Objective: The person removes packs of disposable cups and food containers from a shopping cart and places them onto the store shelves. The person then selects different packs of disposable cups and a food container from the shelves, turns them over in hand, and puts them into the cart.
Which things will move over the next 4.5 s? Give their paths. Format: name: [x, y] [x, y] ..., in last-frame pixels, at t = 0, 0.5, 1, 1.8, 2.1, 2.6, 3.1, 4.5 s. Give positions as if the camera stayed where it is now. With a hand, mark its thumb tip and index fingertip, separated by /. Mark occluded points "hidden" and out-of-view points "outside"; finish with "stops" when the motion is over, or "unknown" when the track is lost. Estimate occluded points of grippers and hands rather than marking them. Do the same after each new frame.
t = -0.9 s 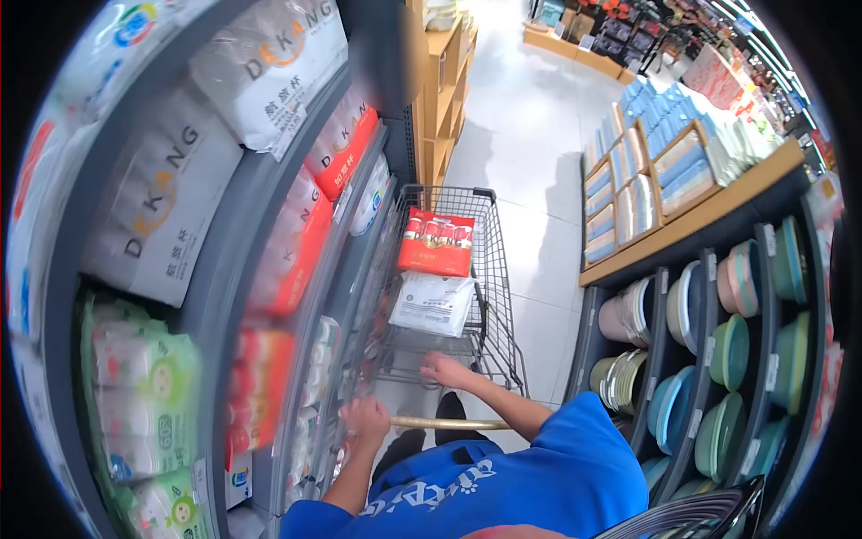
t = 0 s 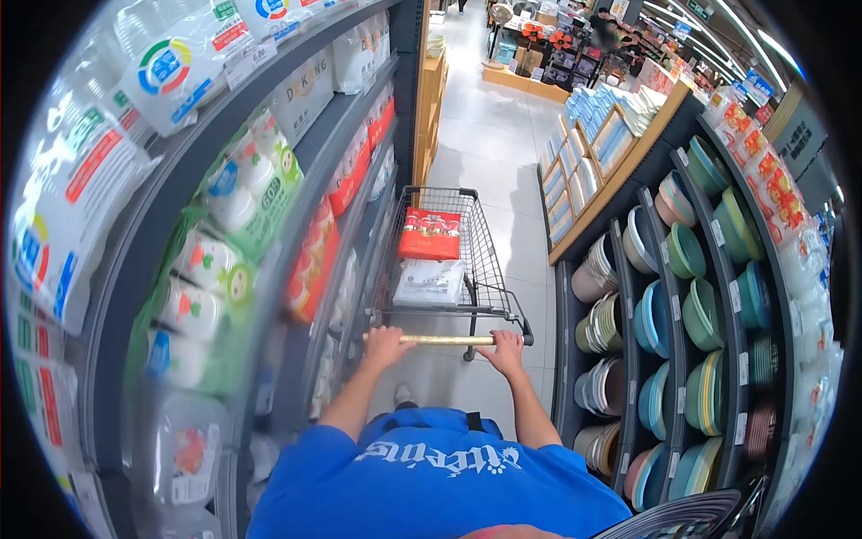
wire shopping cart: [451, 267] [462, 330] [448, 380] [407, 436] [403, 448] [394, 460] [387, 462] [401, 498]
pack of round clear food containers: hidden [255, 505] [255, 505] [255, 505] [255, 505] [255, 505] [261, 506] outside
left hand: [414, 345]/[399, 341] [424, 429]/[402, 420] [403, 486]/[378, 475] [375, 529]/[354, 519] outside/[353, 534] [279, 535]/[280, 520] [248, 517]/[250, 504] outside
right hand: [480, 347]/[491, 335] [502, 417]/[507, 411] [491, 469]/[491, 466] [469, 510]/[467, 507] [465, 526]/[465, 522] outside/[451, 538] outside/[425, 535] outside

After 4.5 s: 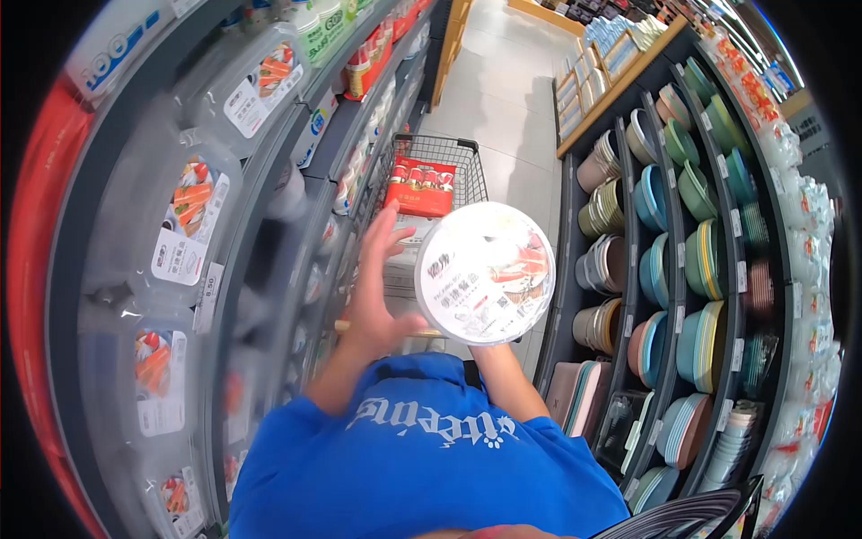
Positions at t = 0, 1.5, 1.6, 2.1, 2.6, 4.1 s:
wire shopping cart: [438, 222] [438, 222] [438, 222] [438, 222] [438, 222] [479, 147]
pack of round clear food containers: [485, 274] [474, 257] [476, 259] [467, 253] [418, 258] [494, 173]
left hand: [427, 323]/[390, 210] [431, 294]/[413, 207] [459, 328]/[418, 202] [451, 340]/[397, 206] [381, 303]/[349, 228] [417, 241]/[410, 249]
right hand: [494, 259]/[460, 242] [495, 266]/[490, 243] [491, 266]/[484, 247] [483, 263]/[479, 242] [468, 272]/[487, 236] [514, 238]/[516, 240]

